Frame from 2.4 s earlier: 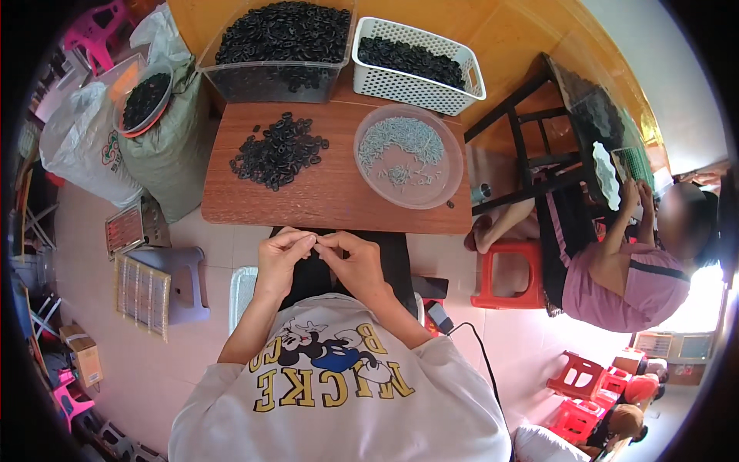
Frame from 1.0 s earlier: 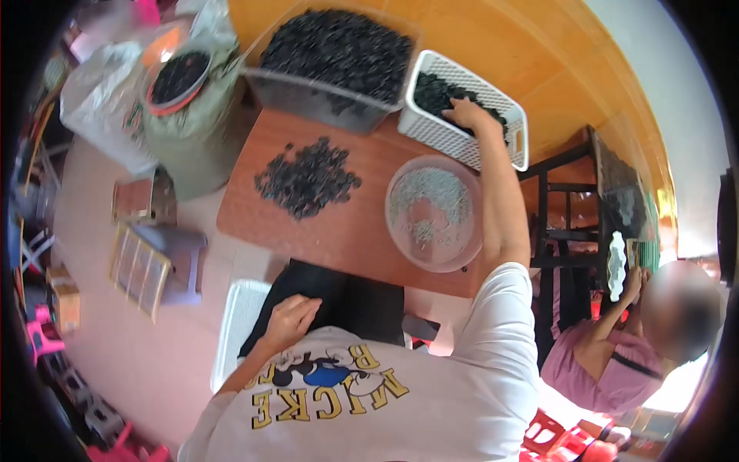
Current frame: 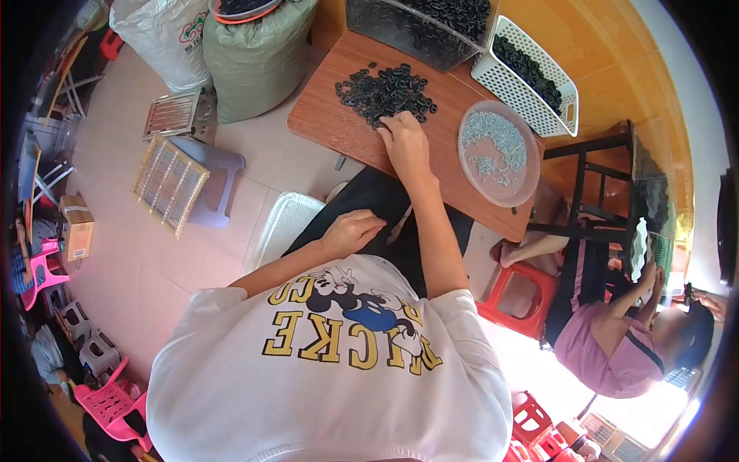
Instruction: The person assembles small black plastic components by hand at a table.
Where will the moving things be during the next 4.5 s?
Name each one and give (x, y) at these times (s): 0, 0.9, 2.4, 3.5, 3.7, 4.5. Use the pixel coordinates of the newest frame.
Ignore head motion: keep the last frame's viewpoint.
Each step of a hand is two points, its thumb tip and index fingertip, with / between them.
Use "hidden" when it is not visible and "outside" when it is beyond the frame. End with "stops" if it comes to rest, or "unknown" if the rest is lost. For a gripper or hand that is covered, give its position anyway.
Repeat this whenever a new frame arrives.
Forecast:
black plastic oval ring: (382, 121) (417, 124) (411, 212) (448, 188) (439, 184) (431, 190)
small metal pin: hidden hidden hidden (439, 180) (432, 177) (428, 191)
left hand: (377, 229)/(383, 225) (376, 194)/(381, 191) (472, 141)/(472, 141) (433, 172)/(438, 167) (422, 176)/(427, 167) (420, 191)/(426, 170)
right hand: (383, 130)/(384, 121) (424, 125)/(416, 120) (414, 211)/(409, 207) (451, 194)/(450, 183) (441, 191)/(442, 181) (433, 197)/(435, 191)

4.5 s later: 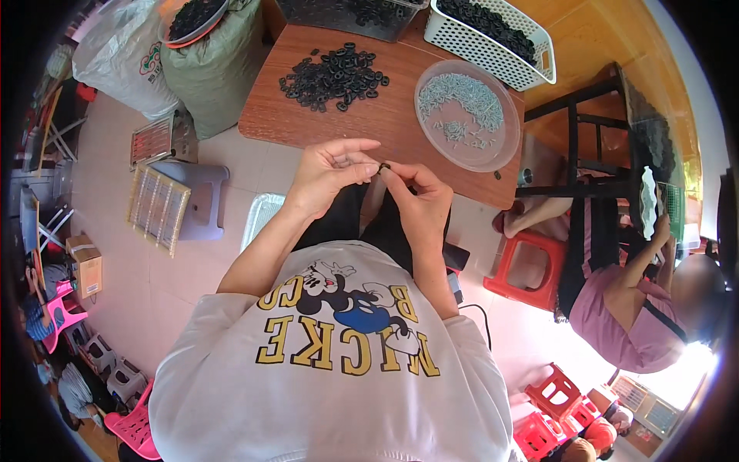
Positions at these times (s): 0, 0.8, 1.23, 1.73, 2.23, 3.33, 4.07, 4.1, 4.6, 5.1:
black plastic oval ring: (385, 166) (379, 165) (374, 167) (390, 164) (389, 149) (375, 160) (372, 163) stops
black plastic oval cap: hidden hidden hidden (342, 102) (358, 134) (371, 145) (372, 154) (372, 154) (371, 157) (368, 160)
small metal pin: (380, 169) (373, 170) (369, 170) (385, 168) (383, 147) hidden hidden hidden hidden hidden
left hand: (370, 169)/(375, 146) (366, 163)/(368, 140) (360, 163)/(364, 144) (342, 110)/(341, 99) (354, 142)/(359, 127) (359, 149)/(366, 140) (364, 163)/(369, 149) (365, 164)/(369, 149) (362, 172)/(368, 152) (359, 173)/(367, 151)
right hand: (388, 174)/(390, 166) (382, 172)/(384, 165) (379, 170)/(379, 165) (391, 169)/(392, 163) (392, 155)/(393, 145) (381, 162)/(381, 155) (378, 163)/(381, 147) (378, 164)/(381, 146) (375, 170)/(377, 149) (371, 172)/(376, 156)

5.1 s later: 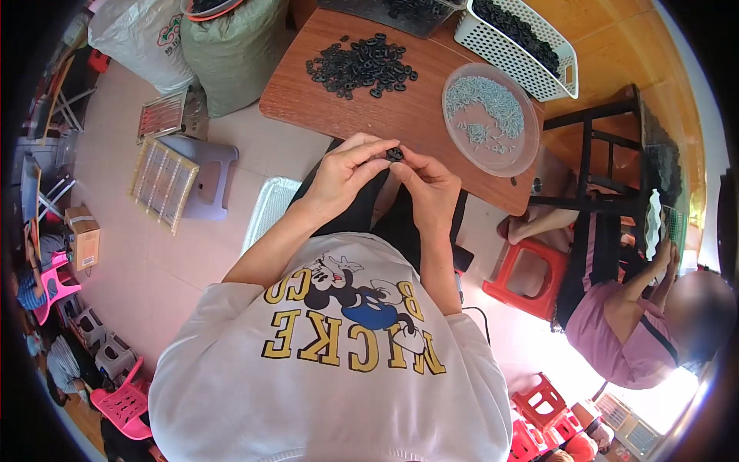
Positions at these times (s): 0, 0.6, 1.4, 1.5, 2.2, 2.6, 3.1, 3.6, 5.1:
black plastic oval ring: hidden hidden hidden hidden hidden hidden hidden (393, 91) (417, 192)
left hand: (384, 165)/(394, 143) (390, 165)/(397, 149) (352, 190)/(358, 172) (355, 191)/(362, 176) unknown
right hand: (395, 166)/(401, 150) (402, 168)/(406, 153) (562, 51)/(577, 44) (520, 76)/(522, 70) (482, 124)/(480, 115) (413, 96)/(411, 91) (396, 89)/(399, 82) (394, 96)/(396, 90) (420, 195)/(420, 191)

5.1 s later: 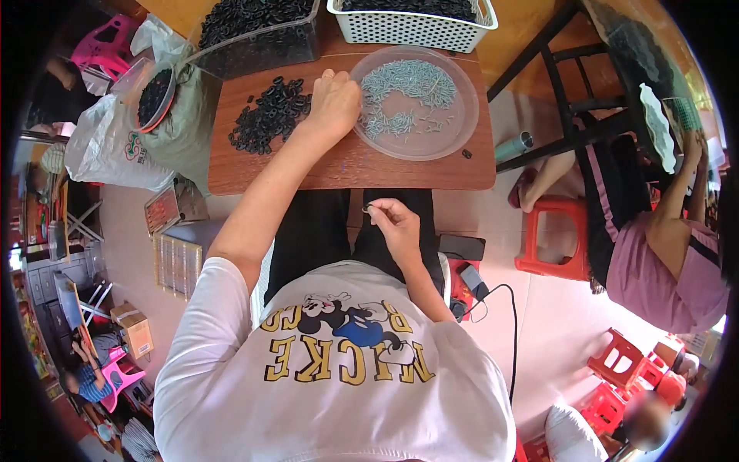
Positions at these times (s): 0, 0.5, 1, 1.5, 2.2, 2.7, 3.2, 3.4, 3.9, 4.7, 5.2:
black plastic oval ring: (367, 209) (373, 199) (342, 179) (312, 186) (316, 193) (328, 187) (320, 177) (315, 176) (309, 178) (312, 185) (311, 186)
black plastic oval cap: hidden hidden hidden hidden hidden (288, 136) (293, 149) (295, 154) (300, 163) (303, 174) (306, 179)
small metal pin: hidden hidden (322, 177) (307, 191) (313, 195) (324, 191) (315, 176) (309, 173) hidden hidden hidden
left hand: (354, 104)/(355, 100) (355, 103)/(356, 99) (309, 179)/(317, 170) (293, 188)/(295, 175) (303, 197)/(307, 180) (290, 143)/(286, 134) (287, 157)/(288, 144) (291, 160)/(291, 147) (286, 171)/(293, 161) (293, 179)/(295, 169) (297, 186)/(300, 176)
right hand: (372, 210)/(370, 206) (378, 203)/(377, 197) (345, 185)/(344, 172) (316, 192)/(315, 182) (316, 200)/(319, 192) (331, 191)/(331, 185) (325, 182)/(324, 173) (317, 180)/(317, 171) (314, 180)/(313, 173) (316, 187)/(317, 181) (315, 188)/(314, 164)

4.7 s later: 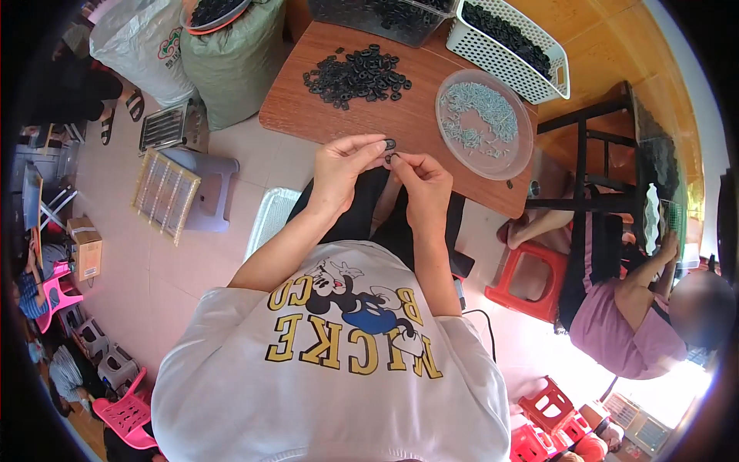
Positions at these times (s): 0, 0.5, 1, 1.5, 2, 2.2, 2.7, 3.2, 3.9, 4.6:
black plastic oval ring: (390, 158) (390, 158) (386, 154) (383, 158) (382, 161) (381, 161) (380, 160) (375, 157) (383, 150) hidden
black plastic oval cap: (389, 144) (390, 150) (384, 151) (383, 156) (382, 158) (380, 159) (380, 159) (375, 156) (383, 150) hidden
left hand: (378, 145)/(381, 137) (380, 153)/(383, 145) (378, 162)/(381, 146) (375, 165)/(384, 149) (375, 174)/(382, 153) (373, 172)/(380, 153) (371, 172)/(381, 151) (365, 167)/(372, 147) (366, 177)/(370, 143) (359, 195)/(364, 182)
right hand: (395, 161)/(395, 156) (395, 161)/(399, 140) (391, 161)/(391, 143) (386, 168)/(387, 150) (385, 169)/(386, 154) (385, 171)/(385, 155) (386, 166)/(385, 154) (378, 167)/(381, 149) (389, 161)/(391, 144) (395, 94)/(397, 87)

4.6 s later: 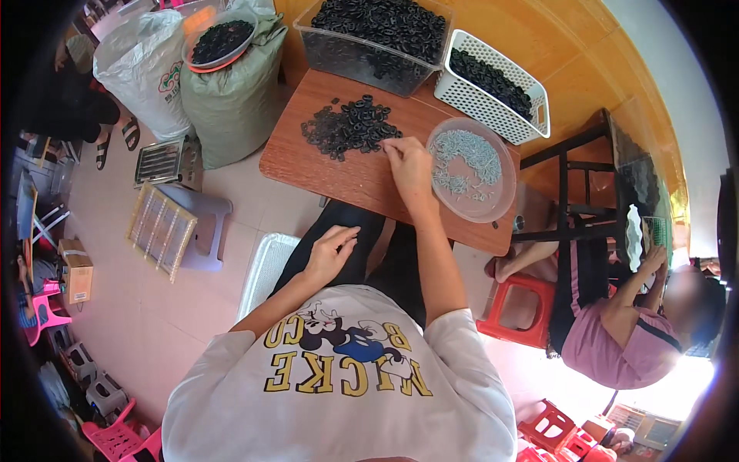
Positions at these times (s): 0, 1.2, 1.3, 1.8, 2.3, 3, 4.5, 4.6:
black plastic oval ring: (382, 144) (406, 250) (403, 248) (398, 250) (395, 251) (394, 252) (468, 212) (462, 208)
left hand: (353, 242)/(358, 229) (440, 161)/(440, 156) (441, 157)/(442, 146) (409, 159)/(411, 157) (421, 155)/(417, 148) (443, 180)/(443, 176) (454, 180)/(457, 178) (448, 186)/(450, 185)
right hand: (388, 146)/(389, 139) (407, 253)/(404, 247) (405, 251)/(403, 246) (401, 249)/(397, 248) (397, 250)/(394, 248) (394, 254)/(391, 251) (470, 215)/(470, 205) (464, 213)/(466, 202)

